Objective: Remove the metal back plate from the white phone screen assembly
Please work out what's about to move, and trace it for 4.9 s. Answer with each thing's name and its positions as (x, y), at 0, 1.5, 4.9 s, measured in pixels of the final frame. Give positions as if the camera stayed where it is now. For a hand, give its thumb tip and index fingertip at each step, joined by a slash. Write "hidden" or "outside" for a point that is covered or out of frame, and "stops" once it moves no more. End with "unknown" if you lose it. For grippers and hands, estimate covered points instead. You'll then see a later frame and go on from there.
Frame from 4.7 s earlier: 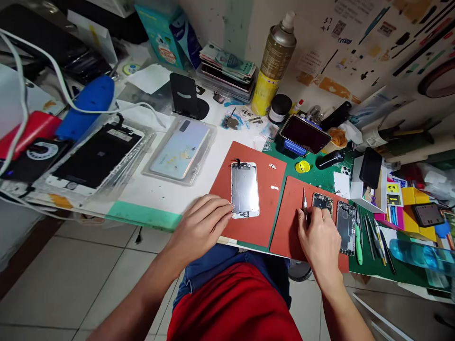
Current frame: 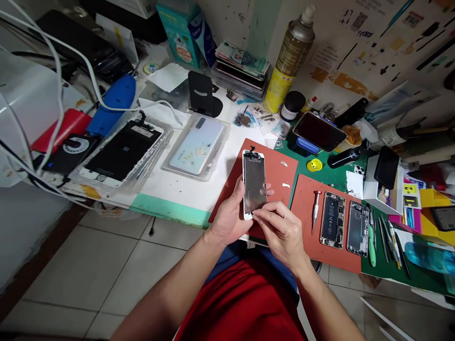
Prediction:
right hand: (259, 216)/(250, 215) (266, 223)/(255, 214) (389, 241)/(393, 241)

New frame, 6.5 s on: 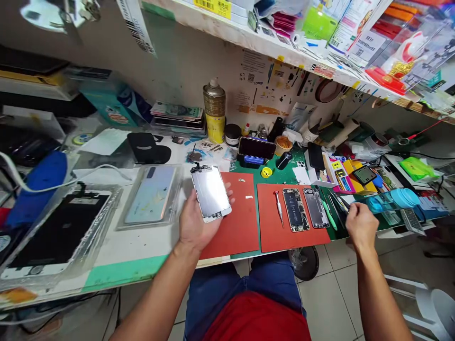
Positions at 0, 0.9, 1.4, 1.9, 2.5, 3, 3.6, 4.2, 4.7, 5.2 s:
white phone screen assembly with metal back plate: (211, 192) (213, 199) stops
metal tweezers: (344, 207) (290, 218) (252, 265) (232, 259) (231, 258) (227, 258) (223, 260) stops
small home button with flex cable: (217, 215) (216, 223) stops
left hand: (198, 188)/(216, 179) (197, 191)/(222, 184) (200, 191)/(223, 185) (199, 194)/(225, 187) (199, 193)/(227, 189) (199, 194)/(226, 189) (198, 194)/(223, 187) stops
right hand: (352, 206)/(350, 205) (275, 218)/(275, 220) (241, 249)/(237, 241) (222, 245)/(212, 240) (221, 244)/(211, 237) (218, 243)/(209, 236) (216, 242)/(209, 236) (214, 243)/(209, 237) (211, 243)/(209, 236) (210, 244)/(209, 235)

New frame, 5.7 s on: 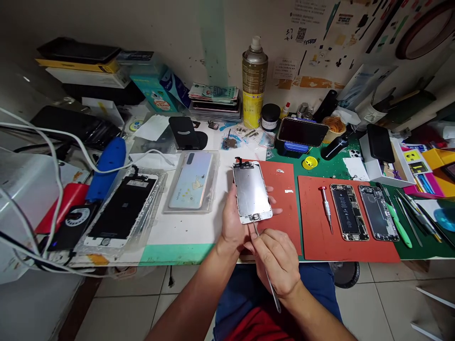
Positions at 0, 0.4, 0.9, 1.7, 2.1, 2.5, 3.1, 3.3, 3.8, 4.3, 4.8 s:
silver screwdriver with red cap: (326, 207) (326, 207) (326, 207) (326, 207) (326, 207) (326, 207) (328, 199) (325, 199) (324, 216) (315, 216) (313, 216)
metal tweezers: (267, 267) (302, 263) (303, 188) (385, 229) (419, 211) (401, 203) hidden hidden hidden hidden hidden
small home button with flex cable: (255, 218) (279, 209) (291, 177) stops
left hand: (236, 183)/(262, 180) (234, 182)/(259, 178) (232, 180)/(255, 173) (238, 176)/(256, 170) (244, 179)/(260, 173) (242, 181)/(258, 173) (261, 187)/(253, 171) (266, 191)/(252, 171) (270, 206)/(246, 185) (269, 208)/(249, 189) (270, 207)/(250, 184)
right hand: (252, 244)/(249, 234) (282, 234)/(280, 225) (293, 186)/(290, 185) (376, 234)/(368, 207) (430, 224)/(414, 212) (403, 217)/(396, 213) (328, 207)/(327, 203) (326, 206)/(325, 193) (330, 217)/(343, 204) (316, 218)/(332, 207) (314, 218)/(330, 207)

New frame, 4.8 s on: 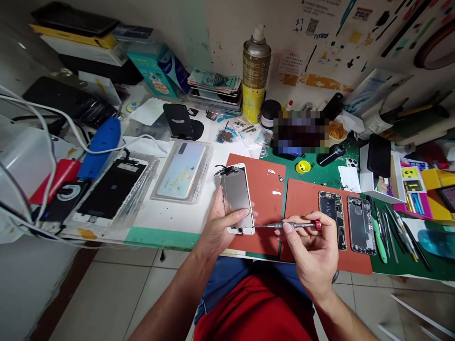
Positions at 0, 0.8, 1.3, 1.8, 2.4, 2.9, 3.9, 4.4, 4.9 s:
white phone screen assembly with metal back plate: (237, 199) (236, 199) (237, 198) (235, 196) (238, 195) (237, 198) (237, 199) (238, 199) (240, 190)
silver screwdriver with red cap: (289, 224) (287, 224) (288, 225) (286, 221) (291, 223) (286, 224) (291, 223) (292, 225) (293, 198)
left hand: (250, 210)/(237, 183) (248, 210)/(235, 181) (249, 209)/(234, 183) (253, 210)/(235, 182) (257, 214)/(240, 184) (253, 209)/(235, 186) (252, 210)/(236, 181) (252, 207)/(236, 180) (254, 194)/(237, 172)
right hand: (288, 227)/(306, 219) (286, 228)/(304, 218) (284, 226)/(300, 226) (281, 221)/(293, 223) (284, 221)/(297, 222) (290, 220)/(297, 225) (292, 219)/(299, 223) (292, 222)/(300, 221) (293, 198)/(300, 196)

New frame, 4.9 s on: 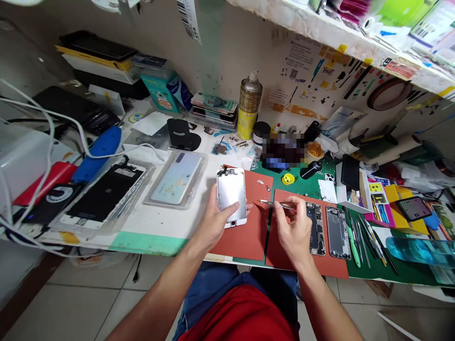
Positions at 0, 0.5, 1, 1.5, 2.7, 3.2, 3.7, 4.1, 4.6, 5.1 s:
white phone screen assembly with metal back plate: (232, 197) (245, 188) (237, 190) (230, 209) (229, 211) (229, 212) (228, 211) (227, 214) stops
silver screwdriver with red cap: (277, 205) (273, 195) (287, 208) (282, 224) (271, 223) stops
left hand: (244, 201)/(230, 182) (256, 191)/(244, 172) (248, 193)/(235, 173) (240, 211)/(227, 194) (239, 212)/(230, 193) (240, 212)/(230, 193) (239, 213)/(230, 194) stops
right hand: (278, 205)/(284, 204) (274, 194)/(277, 193) (288, 207)/(294, 207) (281, 221)/(289, 221) (272, 220)/(281, 220) (272, 220)/(281, 220) (270, 223)/(279, 226) stops

